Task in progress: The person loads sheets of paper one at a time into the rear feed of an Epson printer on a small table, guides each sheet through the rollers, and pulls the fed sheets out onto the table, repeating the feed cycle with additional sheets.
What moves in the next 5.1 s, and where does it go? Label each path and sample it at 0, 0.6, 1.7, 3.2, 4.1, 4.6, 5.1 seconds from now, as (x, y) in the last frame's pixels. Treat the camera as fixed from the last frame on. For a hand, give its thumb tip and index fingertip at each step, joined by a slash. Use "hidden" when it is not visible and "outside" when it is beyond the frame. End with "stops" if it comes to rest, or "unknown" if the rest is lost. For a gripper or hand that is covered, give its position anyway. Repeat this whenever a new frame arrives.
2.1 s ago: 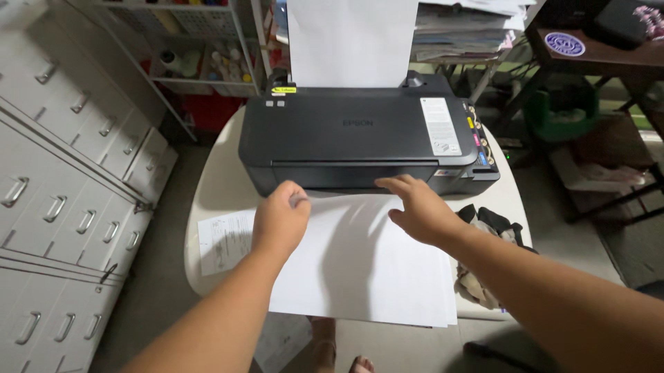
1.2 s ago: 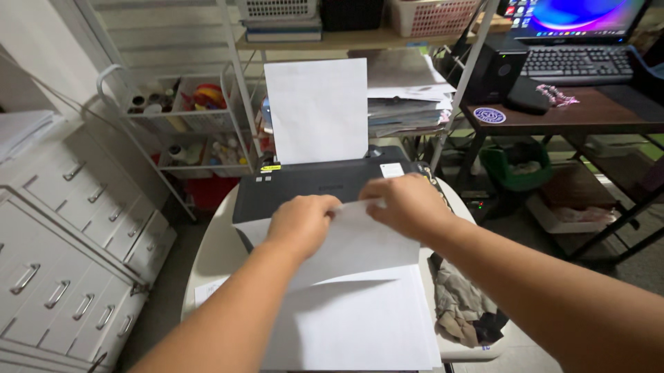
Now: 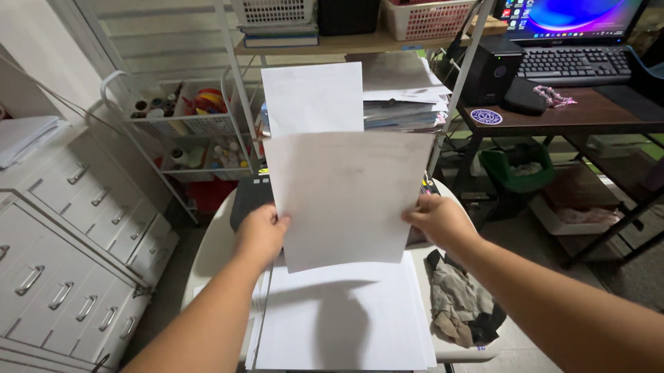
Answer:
white paper sheet: (348, 199) (343, 171) (292, 75) (292, 57) (295, 83) (295, 85) (296, 89)
left hand: (289, 220)/(284, 220) (289, 190)/(283, 182) (271, 141)/(268, 141) (271, 106)/(268, 106) (276, 155)/(272, 154) (276, 130)/(265, 114) (278, 140)/(264, 117)
right hand: (403, 217)/(401, 214) (397, 212)/(404, 195) (362, 130)/(360, 135) (360, 98)/(362, 98) (361, 145)/(367, 145) (356, 139)/(365, 129) (357, 144)/(368, 129)

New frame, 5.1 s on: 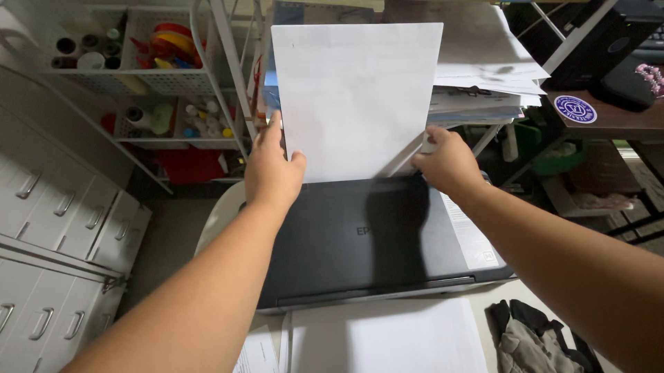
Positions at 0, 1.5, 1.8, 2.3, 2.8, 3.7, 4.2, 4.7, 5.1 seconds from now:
white paper sheet: (358, 104) (422, 271) stops
white paper sheet: (382, 342) (382, 342) (382, 342) (382, 342) (378, 348) (365, 314) (378, 306) (360, 287) (397, 251)
left hand: (296, 155)/(272, 113) (300, 327)/(300, 317) (297, 335)/(291, 317) (304, 348)/(293, 329) (315, 354)/(297, 324) (311, 337)/(297, 314) (405, 361)/(409, 322) (382, 341)/(397, 311) (349, 308)/(349, 280)
right hand: (415, 161)/(429, 134) (435, 350)/(417, 315) (429, 362)/(411, 315) outside/(407, 326) outside/(405, 326) (458, 333)/(453, 307) (486, 358)/(476, 336) (538, 336)/(542, 317) (545, 305)/(561, 249)

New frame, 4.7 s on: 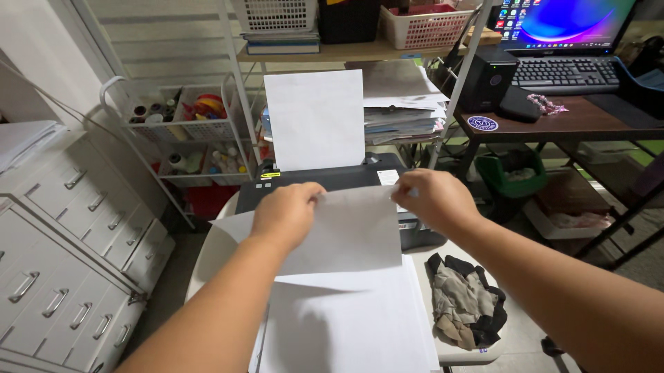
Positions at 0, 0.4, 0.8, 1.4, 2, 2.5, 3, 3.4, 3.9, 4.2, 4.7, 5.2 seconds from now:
white paper sheet: (322, 233) (341, 197) (343, 189) (340, 148) (331, 132) (328, 124) (323, 72) (317, 67) (320, 75) (320, 83) (322, 104) (327, 114)
left hand: (309, 204)/(321, 195) (289, 180)/(290, 171) (288, 191)/(285, 191) (279, 148)/(279, 142) (281, 156)/(277, 153) (284, 169)/(281, 169) (275, 123)/(272, 122) (270, 102)/(269, 103) (271, 101)/(269, 102) (273, 121)/(270, 123) (275, 146)/(273, 147) (274, 164)/(272, 164)
right hand: (394, 196)/(401, 192) (424, 208)/(434, 178) (397, 218)/(396, 221) (389, 180)/(385, 183) (378, 168)/(376, 167) (374, 176)/(374, 182) (364, 114)/(364, 117) (359, 95)/(360, 94) (357, 98)/(363, 99) (357, 111)/(362, 113) (358, 134)/(364, 136) (359, 156)/(370, 156)

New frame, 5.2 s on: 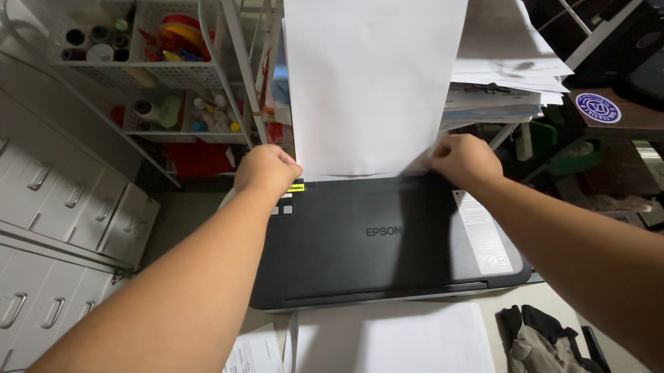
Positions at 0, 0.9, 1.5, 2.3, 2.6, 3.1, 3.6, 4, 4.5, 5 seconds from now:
white paper sheet: (370, 78) (370, 100) (379, 143) stops
white paper sheet: (388, 345) (388, 345) (388, 345) (388, 345) (388, 345) (388, 345) (387, 351) (389, 348) (386, 329) (380, 293)
left hand: (295, 172)/(291, 171) (309, 155)/(283, 120) (345, 223)/(345, 217) (311, 346)/(304, 333) (322, 342)/(299, 313) (324, 356)/(306, 322) (335, 356)/(329, 343) (336, 351)/(336, 339) (374, 349)/(377, 317) (415, 365)/(431, 339)
right hand: (425, 164)/(440, 162) (436, 161)/(440, 137) (448, 244)/(441, 229) outside/(429, 327) outside/(424, 329) outside/(421, 332) outside/(423, 323) (451, 356)/(437, 324) (482, 356)/(476, 333) outside/(527, 354)

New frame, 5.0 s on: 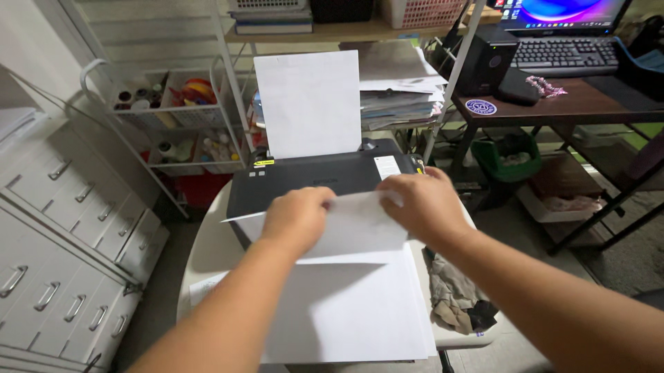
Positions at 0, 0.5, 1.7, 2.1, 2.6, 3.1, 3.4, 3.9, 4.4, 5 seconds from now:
white paper sheet: (327, 228) (332, 178) (340, 111) (333, 124) (334, 121) (324, 81) (318, 61) (319, 58) (319, 65) (319, 78)
left hand: (319, 208)/(331, 201) (295, 180)/(290, 163) (269, 126)/(264, 114) (274, 155)/(265, 146) (282, 172)/(278, 175) (267, 124)/(262, 123) (268, 106)/(267, 104) (265, 79)/(262, 83) (266, 90)/(264, 95) (268, 110)/(265, 114)
right hand: (385, 200)/(381, 195) (403, 197)/(426, 167) (396, 130)/(393, 124) (390, 154)/(388, 153) (383, 176)/(385, 179) (371, 123)/(371, 127) (361, 87)/(363, 89) (360, 68)/(363, 69) (357, 82)/(362, 84) (357, 96)/(360, 98)

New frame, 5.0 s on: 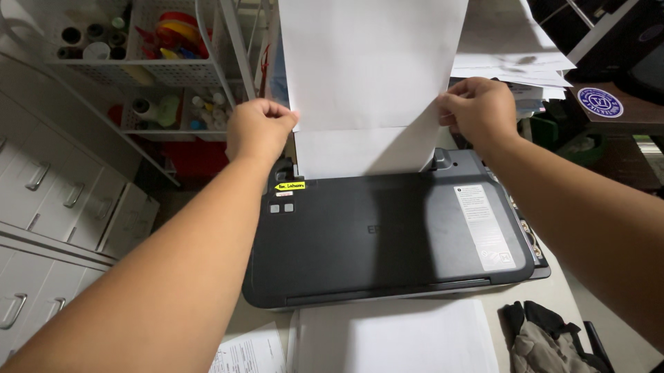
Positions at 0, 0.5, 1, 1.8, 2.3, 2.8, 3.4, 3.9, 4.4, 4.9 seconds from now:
white paper sheet: (370, 47) (371, 67) (369, 80) (371, 91) (358, 106) stops
white paper sheet: (392, 342) (392, 342) (392, 342) (392, 342) (392, 342) (392, 342) (392, 342) (392, 342) (387, 363) (395, 367)
left hand: (298, 117)/(292, 124) (300, 149)/(295, 154) (305, 163)/(286, 161) (334, 156)/(284, 115) (322, 203)/(306, 183) (321, 287)/(323, 301) (309, 334)/(299, 324) (321, 346)/(302, 323) (339, 353)/(328, 339) (348, 357)/(345, 349)
right hand: (441, 98)/(443, 101) (436, 135)/(438, 136) (431, 153)/(443, 152) (420, 163)/(434, 137) (441, 199)/(450, 161) (443, 318)/(433, 309) outside/(420, 323) outside/(421, 328) (429, 370)/(416, 322) (428, 359)/(414, 330)

